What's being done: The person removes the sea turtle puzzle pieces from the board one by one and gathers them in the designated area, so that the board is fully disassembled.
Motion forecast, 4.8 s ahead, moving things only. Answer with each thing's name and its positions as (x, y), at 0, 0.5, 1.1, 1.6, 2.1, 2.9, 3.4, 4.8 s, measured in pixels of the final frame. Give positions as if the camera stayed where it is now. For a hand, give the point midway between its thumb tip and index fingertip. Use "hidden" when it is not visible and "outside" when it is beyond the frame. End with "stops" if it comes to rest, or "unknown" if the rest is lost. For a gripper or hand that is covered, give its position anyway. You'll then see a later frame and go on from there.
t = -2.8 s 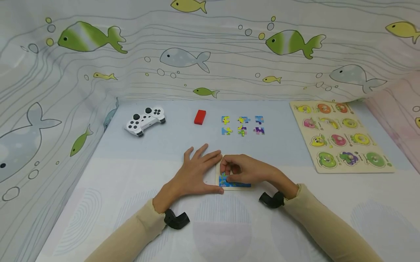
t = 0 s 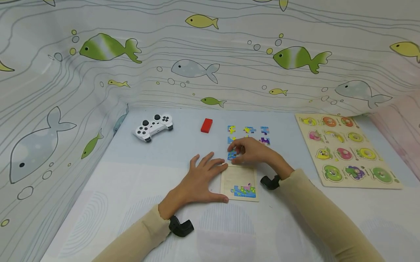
right hand: (227, 158) (227, 157) (227, 154) (232, 152) (239, 168) (238, 185) (237, 189) (238, 189)

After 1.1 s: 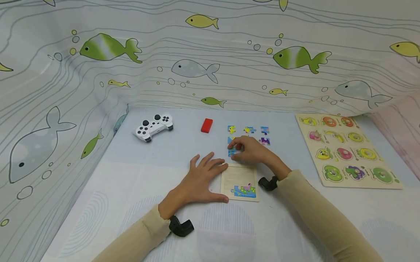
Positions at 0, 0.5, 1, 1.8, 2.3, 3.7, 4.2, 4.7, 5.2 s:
blue and green edge puzzle piece: (240, 191) (240, 191) (240, 191) (240, 191) (240, 190) (240, 190) (240, 190) (238, 189) (239, 176)
right hand: (227, 154) (232, 152) (239, 168) (238, 185) (237, 189) (238, 189) (236, 190) (235, 188) (238, 174)

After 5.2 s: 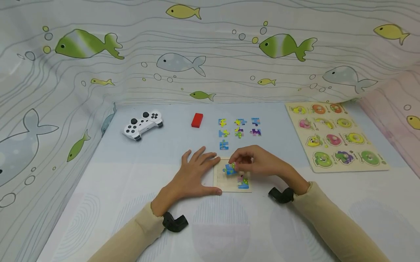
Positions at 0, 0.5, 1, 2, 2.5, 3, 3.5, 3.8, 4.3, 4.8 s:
blue and green edge puzzle piece: (230, 170) (235, 160) (240, 152) (239, 146) stops
right hand: (229, 168) (234, 158) (241, 152) (240, 144) (239, 147) (239, 148) (239, 147) (239, 147) (240, 146) (242, 154)

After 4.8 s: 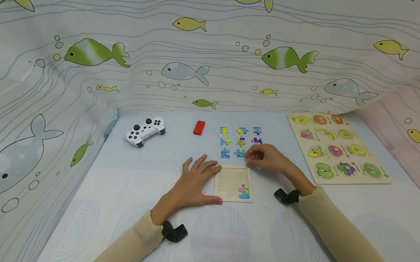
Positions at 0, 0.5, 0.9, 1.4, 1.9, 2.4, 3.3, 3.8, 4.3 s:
right hand: (243, 162) (238, 178) (237, 190) (238, 195) (240, 195) (241, 196) (240, 196) stops

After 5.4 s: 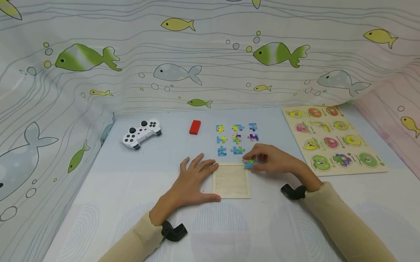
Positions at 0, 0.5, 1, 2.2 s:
pink, green and blue corner puzzle piece: (249, 163) (256, 154) (257, 152) (255, 150)
right hand: (244, 166) (251, 157) (252, 154) (251, 152)

